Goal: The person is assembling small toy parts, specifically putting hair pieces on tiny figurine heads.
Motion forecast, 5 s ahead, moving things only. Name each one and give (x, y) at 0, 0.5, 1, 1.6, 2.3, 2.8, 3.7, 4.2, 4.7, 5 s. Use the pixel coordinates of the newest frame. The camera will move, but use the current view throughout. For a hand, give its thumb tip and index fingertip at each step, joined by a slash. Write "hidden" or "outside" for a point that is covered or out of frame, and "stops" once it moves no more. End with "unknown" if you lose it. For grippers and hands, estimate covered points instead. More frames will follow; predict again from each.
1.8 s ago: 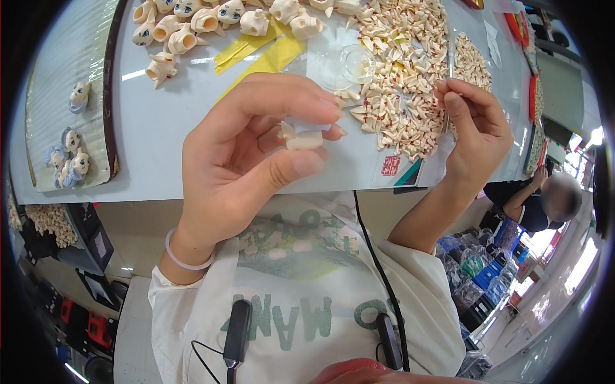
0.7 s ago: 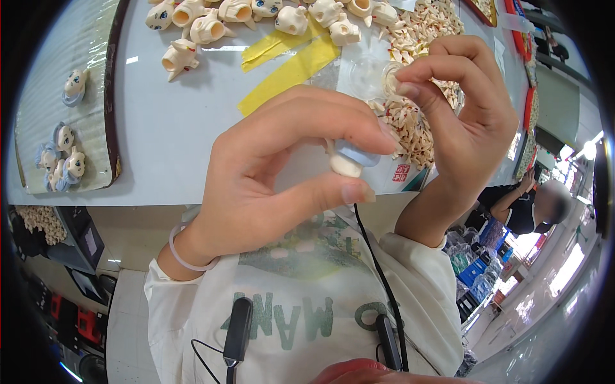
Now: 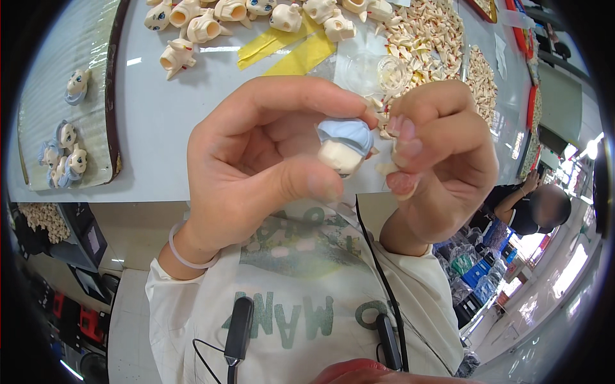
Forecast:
figurine head with blue hair: (344, 146) (349, 166) (358, 175) (358, 186) (334, 168) (305, 193) hidden hidden hidden hidden
small cream ear piece: (386, 169) (370, 174) (380, 178) (374, 190) (350, 182) (323, 213) hidden hidden hidden hidden
figurine head with blue hair: (77, 85) (77, 85) (77, 85) (77, 85) (77, 85) (77, 85) (77, 85) (77, 85) (58, 107) (39, 130)
left hand: (339, 209)/(327, 105) (346, 217)/(342, 133) (351, 232)/(352, 137) (353, 222)/(360, 154) (358, 218)/(352, 149) (286, 230)/(331, 161) unknown
right hand: (375, 190)/(407, 161) (345, 185)/(389, 178) (361, 187)/(403, 167) (370, 181)/(390, 187) (364, 180)/(377, 172) (355, 199)/(354, 193) (348, 197)/(347, 195) (340, 192)/(339, 190) (341, 195)/(336, 199) (394, 181)/(398, 182)

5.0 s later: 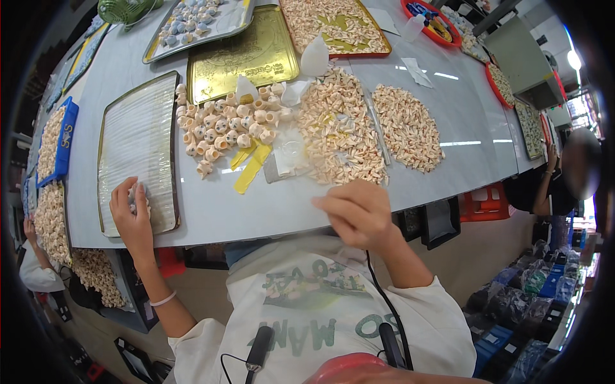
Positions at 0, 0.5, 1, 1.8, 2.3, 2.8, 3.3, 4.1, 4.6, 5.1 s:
figurine head with blue hair: (138, 190) (140, 189) (151, 189) (146, 186) stops
blue Halls candy packet: (417, 11) (417, 11) (419, 12) (422, 14) (455, 6) (452, 166) (353, 254) (349, 241) (352, 241) (342, 252)
left hand: (141, 188)/(137, 179) (144, 192)/(137, 184) (150, 191)/(145, 181) (134, 200)/(122, 186) (135, 200)/(121, 180) (402, 235)/(412, 170) (349, 257)/(358, 245) (345, 244)/(354, 234) (341, 236)/(352, 233) (331, 227)/(345, 253)
right hand: (334, 208)/(321, 202) (361, 172)/(354, 166) (398, 156)/(393, 146) (434, 24)/(432, 17) (479, 22)/(472, 4) (510, 205)/(499, 154) (377, 260)/(367, 247) (356, 250)/(357, 239) (377, 254)/(375, 241) (381, 256)/(373, 248)

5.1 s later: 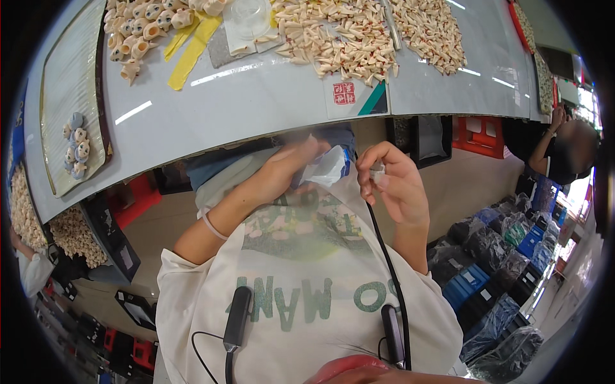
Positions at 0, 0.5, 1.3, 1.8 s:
blue Halls candy packet: (327, 166) (323, 187) hidden hidden
left hand: (311, 130)/(331, 167) (323, 152)/(336, 168) (279, 151)/(282, 131) (284, 148)/(279, 133)
right hand: (381, 175)/(371, 162) (339, 182)/(330, 168) unknown

